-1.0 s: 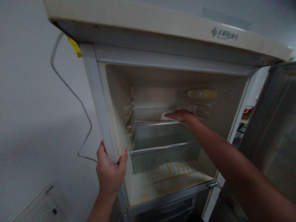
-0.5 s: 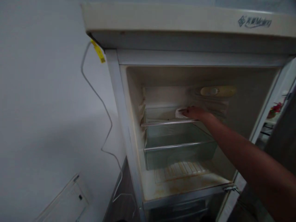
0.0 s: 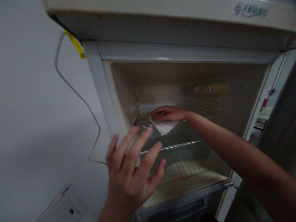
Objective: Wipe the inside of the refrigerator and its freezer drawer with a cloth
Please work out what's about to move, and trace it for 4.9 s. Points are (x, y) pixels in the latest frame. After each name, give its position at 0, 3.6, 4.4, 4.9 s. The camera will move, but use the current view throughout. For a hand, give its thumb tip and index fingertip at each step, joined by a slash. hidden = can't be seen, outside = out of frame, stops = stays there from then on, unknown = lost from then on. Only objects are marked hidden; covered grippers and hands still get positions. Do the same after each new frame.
white cloth: (164, 125) (187, 113) stops
left hand: (160, 160)/(164, 147) (135, 147)/(118, 132) stops
right hand: (157, 121)/(151, 116) (184, 112)/(187, 107) stops

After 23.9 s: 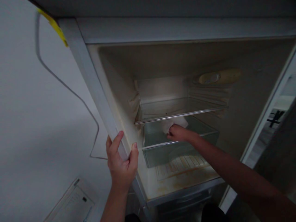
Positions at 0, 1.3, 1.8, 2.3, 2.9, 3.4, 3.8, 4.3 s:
white cloth: (175, 124) (152, 126) (169, 124) (185, 123) (153, 142) (160, 142) (166, 141) (174, 141)
right hand: (165, 141)/(167, 143) (142, 129)/(143, 124) unknown

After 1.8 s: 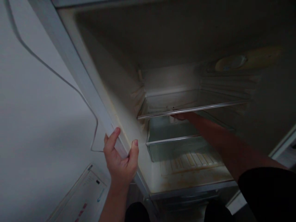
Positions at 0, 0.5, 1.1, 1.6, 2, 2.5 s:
white cloth: (176, 119) (194, 118) (158, 137) (165, 137) (171, 137) (180, 137)

